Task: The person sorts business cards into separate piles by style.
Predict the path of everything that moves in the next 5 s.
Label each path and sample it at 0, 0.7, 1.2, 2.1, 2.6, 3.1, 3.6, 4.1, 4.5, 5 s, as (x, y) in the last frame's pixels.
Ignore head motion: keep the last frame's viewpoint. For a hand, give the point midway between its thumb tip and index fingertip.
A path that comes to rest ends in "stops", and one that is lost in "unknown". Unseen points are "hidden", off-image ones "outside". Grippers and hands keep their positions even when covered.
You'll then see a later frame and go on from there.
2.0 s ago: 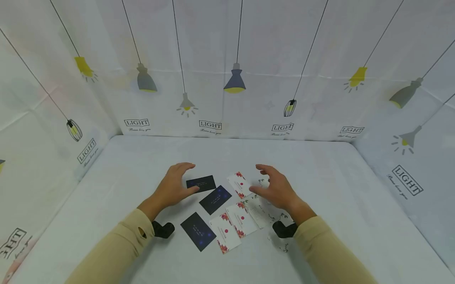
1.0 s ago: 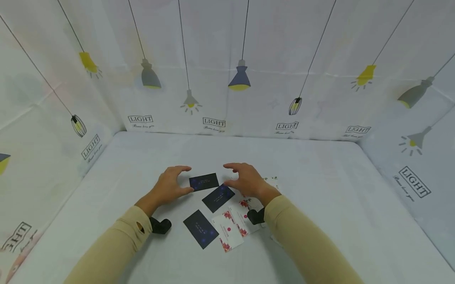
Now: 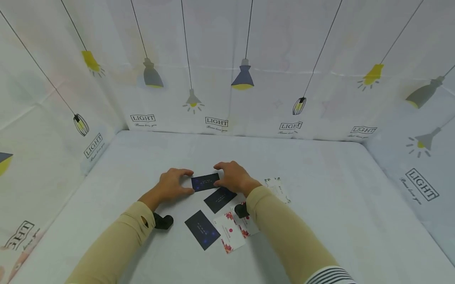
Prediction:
dark blue business card: (205, 182) (206, 182) (206, 181) (206, 172) (208, 164) (209, 158) (208, 158) (207, 161) stops
left hand: (200, 180) (202, 180) (203, 180) (201, 169) (203, 161) stops
right hand: (220, 175) (219, 177) (220, 177) (223, 169) (225, 162) (226, 157) (224, 157) (222, 159) stops

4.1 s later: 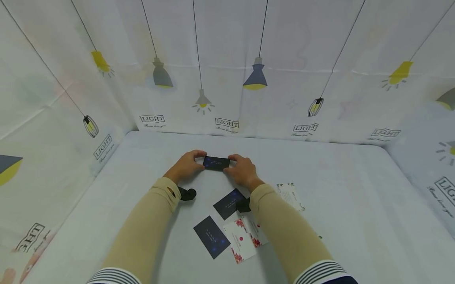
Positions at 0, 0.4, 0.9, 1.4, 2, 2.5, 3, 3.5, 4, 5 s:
left hand: (212, 160) (212, 161) (212, 161) (212, 161) (216, 160) (222, 182) (230, 204) (231, 205) (229, 202) (221, 198)
right hand: (233, 162) (232, 163) (233, 163) (233, 163) (230, 167) (238, 186) (242, 195) stops

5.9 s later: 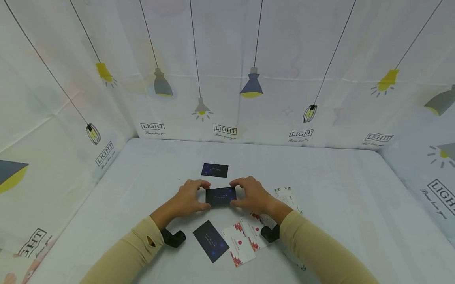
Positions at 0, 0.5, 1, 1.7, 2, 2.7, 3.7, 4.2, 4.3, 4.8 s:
dark blue business card: (220, 196) (218, 189) (216, 177) (215, 169) stops
left hand: (217, 194) (214, 187) (212, 173) (210, 166) (210, 166) (211, 166) (210, 165) (213, 169) (214, 171) (218, 192)
right hand: (236, 192) (235, 186) (233, 176) (230, 169) (230, 169) (231, 168) (230, 168) (228, 172) (228, 174) (226, 195)

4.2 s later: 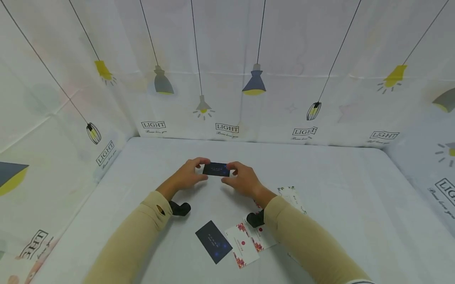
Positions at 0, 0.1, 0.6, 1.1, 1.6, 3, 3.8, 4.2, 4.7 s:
dark blue business card: (214, 241) (214, 241) (214, 241) (214, 241) (214, 242) (212, 237) (210, 233) (212, 228) (214, 217)
left hand: (215, 168) (216, 170) (221, 192) (217, 218) (217, 227) (211, 226) (209, 225) (210, 223) (211, 214)
right hand: (230, 172) (230, 173) (229, 196) (224, 225) (225, 239) (226, 234) (226, 231) (227, 227) (230, 216)

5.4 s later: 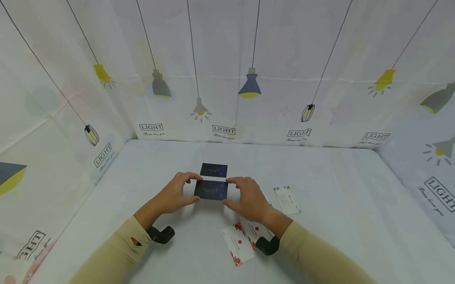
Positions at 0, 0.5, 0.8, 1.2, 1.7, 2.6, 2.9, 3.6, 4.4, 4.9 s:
dark blue business card: (211, 190) (212, 172) (211, 167) stops
left hand: (208, 188) (211, 172) (210, 168) (211, 166) (212, 166) (211, 166) (211, 166) (229, 173) (248, 185) (247, 189)
right hand: (230, 189) (231, 175) (231, 170) (230, 168) (231, 169) (230, 169) (230, 169) (243, 175) (260, 192) (258, 193)

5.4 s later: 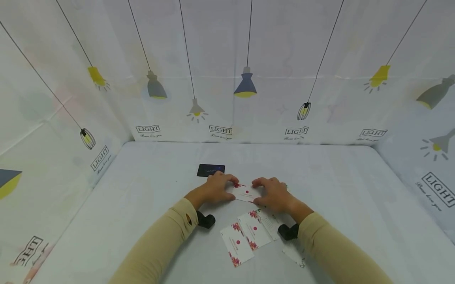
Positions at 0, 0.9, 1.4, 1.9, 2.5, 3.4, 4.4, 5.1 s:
white business card with red flowers: (246, 193) (245, 182) (243, 173) (240, 172) stops
left hand: (242, 190) (240, 180) (238, 172) (237, 171) (237, 170) (236, 168) (238, 222) (231, 230)
right hand: (257, 191) (258, 181) (256, 172) (254, 170) (254, 171) (253, 170) (243, 228) (242, 236)

